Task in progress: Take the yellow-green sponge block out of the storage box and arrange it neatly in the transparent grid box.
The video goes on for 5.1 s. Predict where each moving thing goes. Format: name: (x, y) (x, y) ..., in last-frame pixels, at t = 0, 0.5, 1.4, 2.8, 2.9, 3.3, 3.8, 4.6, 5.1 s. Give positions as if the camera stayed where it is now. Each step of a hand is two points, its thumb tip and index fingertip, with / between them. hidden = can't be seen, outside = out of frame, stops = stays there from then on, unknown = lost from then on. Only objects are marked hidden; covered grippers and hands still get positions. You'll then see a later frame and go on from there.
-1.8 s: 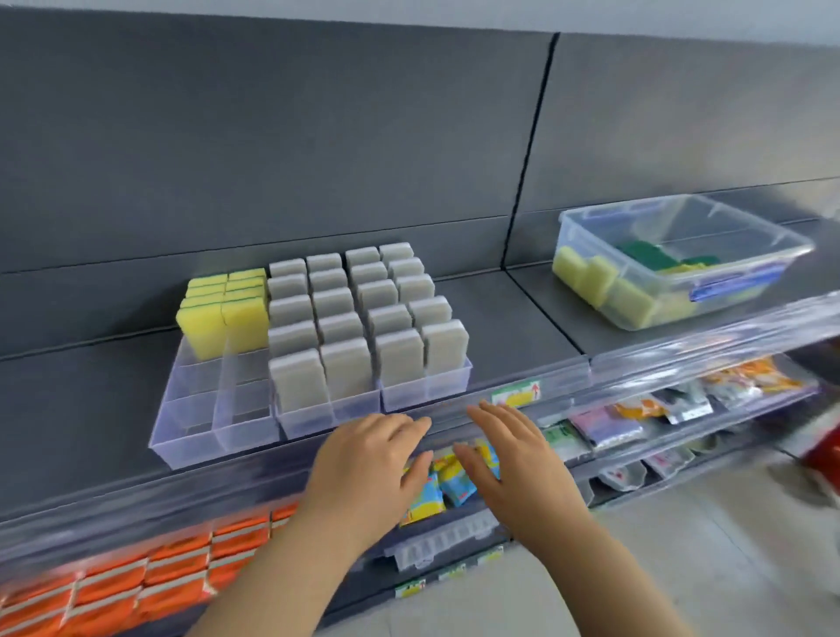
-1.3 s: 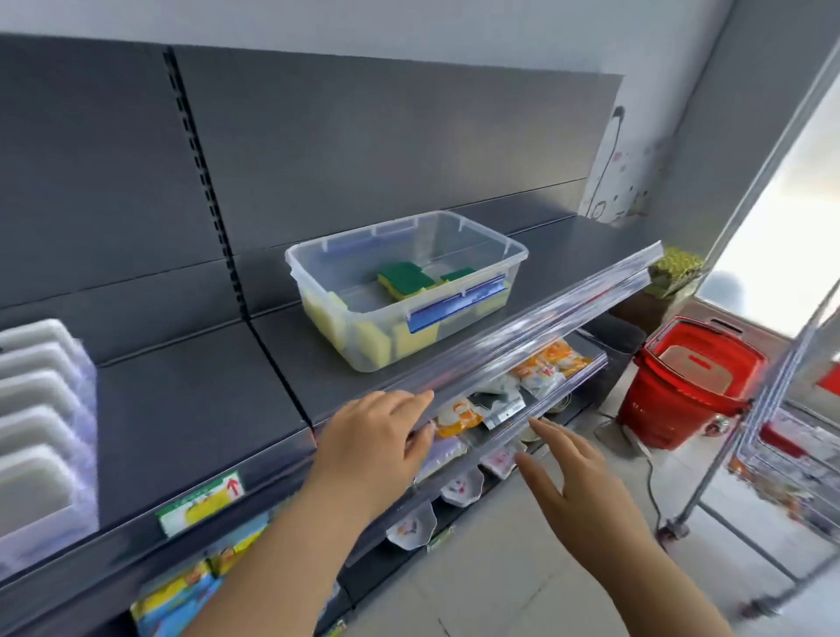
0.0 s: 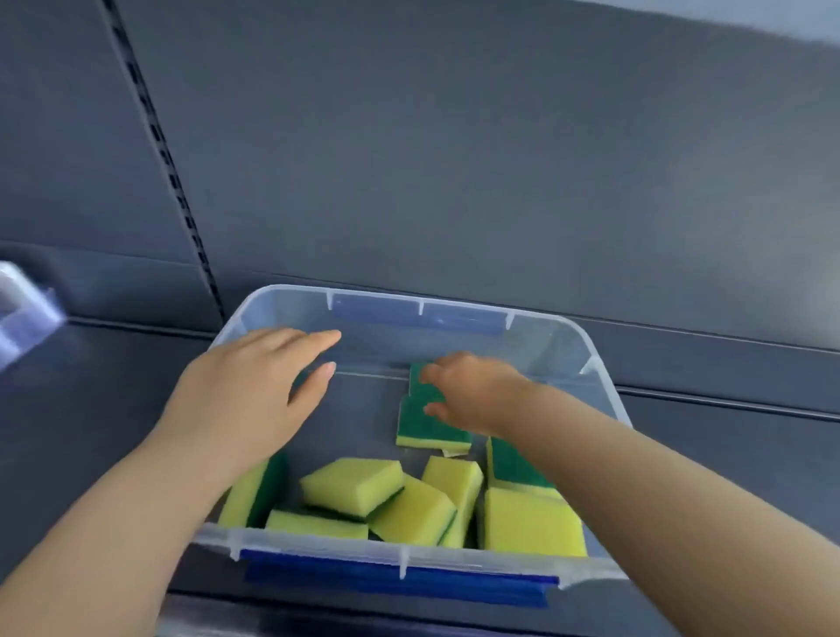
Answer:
yellow-green sponge: (432, 422) (418, 401) (524, 421) (400, 474) (276, 525) outside outside outside outside
yellow-green sponge: (421, 378) (440, 379) (470, 379) (210, 516) outside hidden outside outside outside
left hand: (325, 367)/(331, 345) (350, 369)/(360, 349) (441, 390)/(488, 392) (205, 536)/(204, 459) outside unknown
right hand: (425, 401)/(424, 371) (446, 405)/(419, 372) (516, 405)/(539, 392) (401, 528)/(443, 512) (256, 602)/(282, 592) unknown

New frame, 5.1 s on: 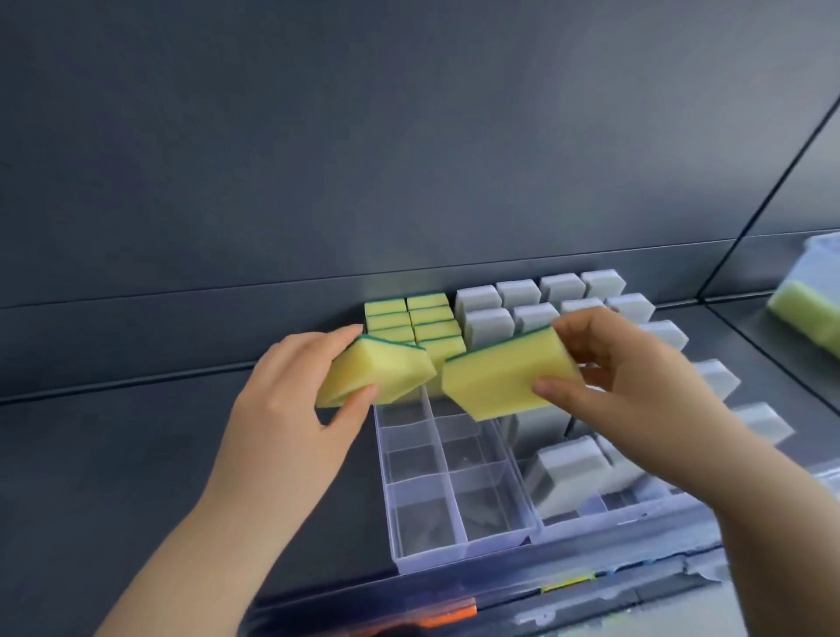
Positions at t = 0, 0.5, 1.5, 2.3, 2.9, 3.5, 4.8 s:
yellow-green sponge: (512, 376) (404, 341) (387, 380) (390, 353) (390, 353) hidden hidden
yellow-green sponge: (375, 372) (270, 365) (241, 362) (353, 378) (402, 399) (400, 412) hidden
left hand: (376, 382)/(355, 330) (278, 388)/(267, 327) (256, 385)/(241, 327) (357, 392)/(355, 336) (401, 401)/(403, 376) (422, 327)/(419, 307) outside
right hand: (529, 385)/(540, 343) (424, 331)/(417, 298) (408, 356)/(389, 345) (416, 363)/(405, 322) (416, 383)/(403, 360) (484, 308)/(483, 267) outside

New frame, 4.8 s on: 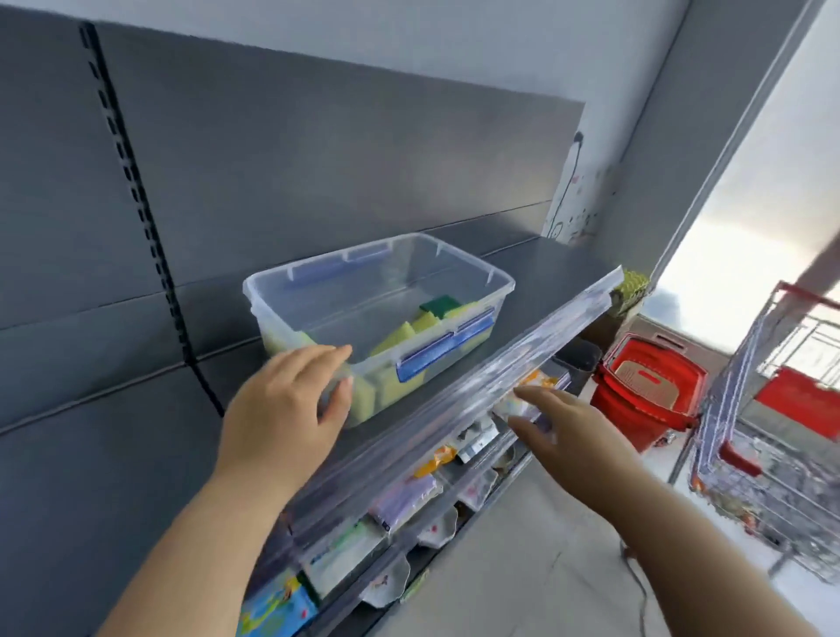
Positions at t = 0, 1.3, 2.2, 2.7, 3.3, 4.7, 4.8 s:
yellow-green sponge: (392, 341) (400, 340) (416, 258) (445, 267) (451, 267) (420, 447) (389, 503)
yellow-green sponge: hidden (437, 324) (437, 324) (388, 297) (396, 295) outside outside
left hand: (344, 375)/(344, 352) (375, 295)/(370, 305) (392, 284)/(391, 282) (386, 294)/(391, 268) (392, 289)/(390, 271) outside outside
right hand: (506, 414)/(506, 379) (401, 331)/(354, 310) (423, 270)/(420, 262) (452, 269)/(436, 254) (455, 273)/(447, 257) (420, 458)/(390, 415) (391, 510)/(356, 458)

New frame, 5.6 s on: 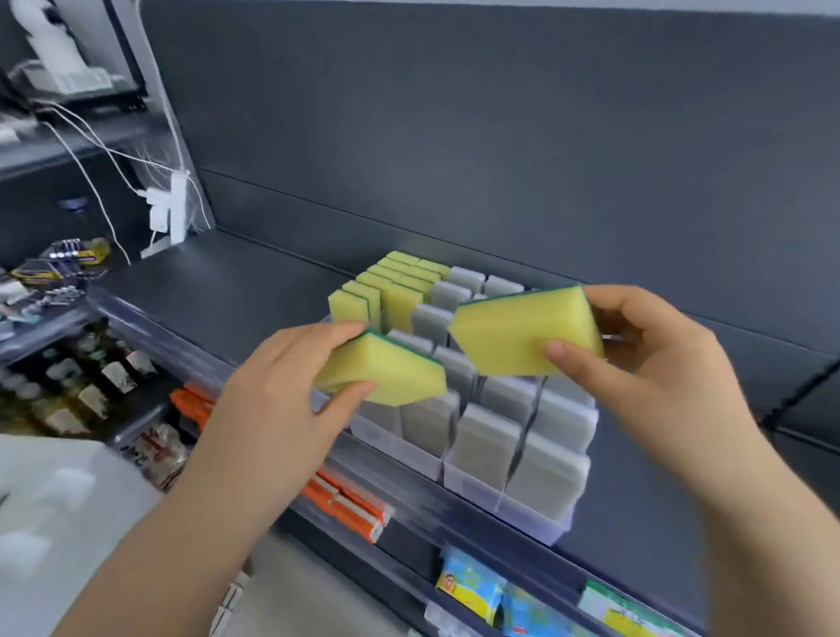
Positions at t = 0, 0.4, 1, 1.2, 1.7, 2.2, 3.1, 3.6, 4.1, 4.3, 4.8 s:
yellow-green sponge: (525, 332) (420, 297) (398, 282) (401, 294) (401, 308) (400, 312) (411, 295) stops
yellow-green sponge: (381, 369) (305, 295) (293, 258) (298, 263) (288, 246) (294, 249) (348, 260) (387, 309) (387, 327) stops
left hand: (363, 395)/(360, 330) (288, 310)/(293, 264) (273, 257)/(291, 232) (278, 264)/(294, 234) (266, 247)/(286, 222) (276, 254)/(287, 224) (330, 256)/(342, 224) (387, 291)/(406, 275) (383, 320)/(385, 310) (370, 273)/(381, 278) (333, 299)/(352, 293)
right hand: (542, 352)/(557, 306) (390, 286)/(423, 263) (379, 263)/(392, 236) (385, 270)/(398, 247) (392, 286)/(397, 268) (405, 290)/(404, 284) (403, 275)/(399, 258) (404, 287)/(404, 267) (394, 301)/(398, 282) (383, 291)/(399, 274) (379, 292)/(408, 265)

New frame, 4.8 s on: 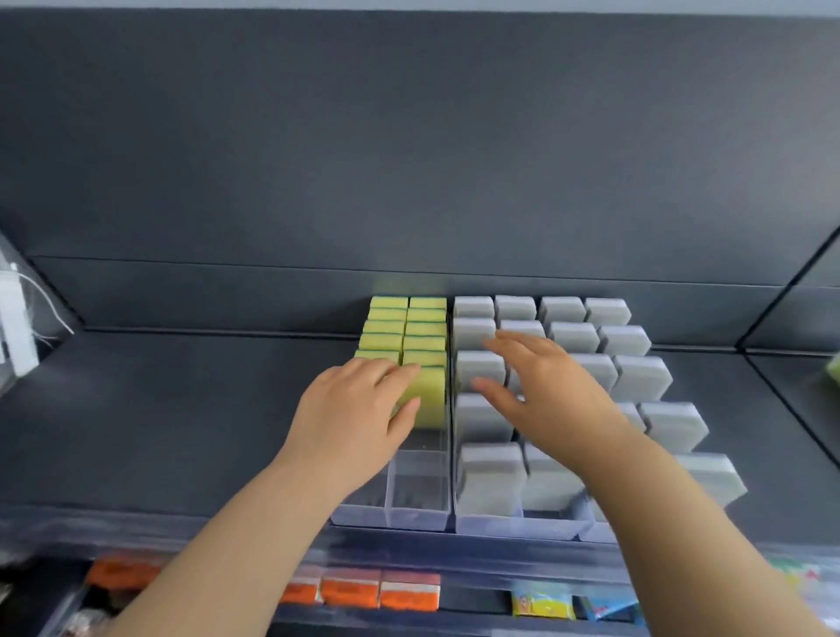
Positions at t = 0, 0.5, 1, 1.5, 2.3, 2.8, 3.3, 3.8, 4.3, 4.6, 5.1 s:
left hand: (412, 398)/(411, 377) outside/(496, 599) outside outside outside outside outside outside outside outside outside
right hand: (472, 372)/(478, 326) outside/(541, 571) outside outside outside outside outside outside outside outside outside

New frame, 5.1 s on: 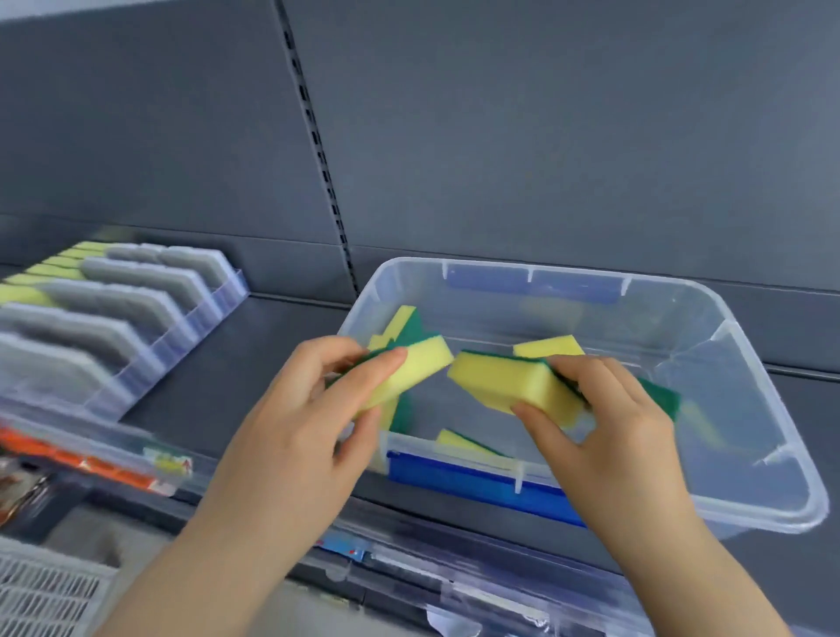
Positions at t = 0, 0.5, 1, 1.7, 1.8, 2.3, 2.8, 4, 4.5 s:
yellow-green sponge: (516, 385) outside outside outside outside outside outside outside hidden
yellow-green sponge: (404, 369) outside outside outside outside outside outside outside outside
left hand: (372, 403)/(403, 344) outside outside outside outside outside outside outside outside
right hand: (518, 406)/(542, 368) outside outside outside outside outside outside outside outside

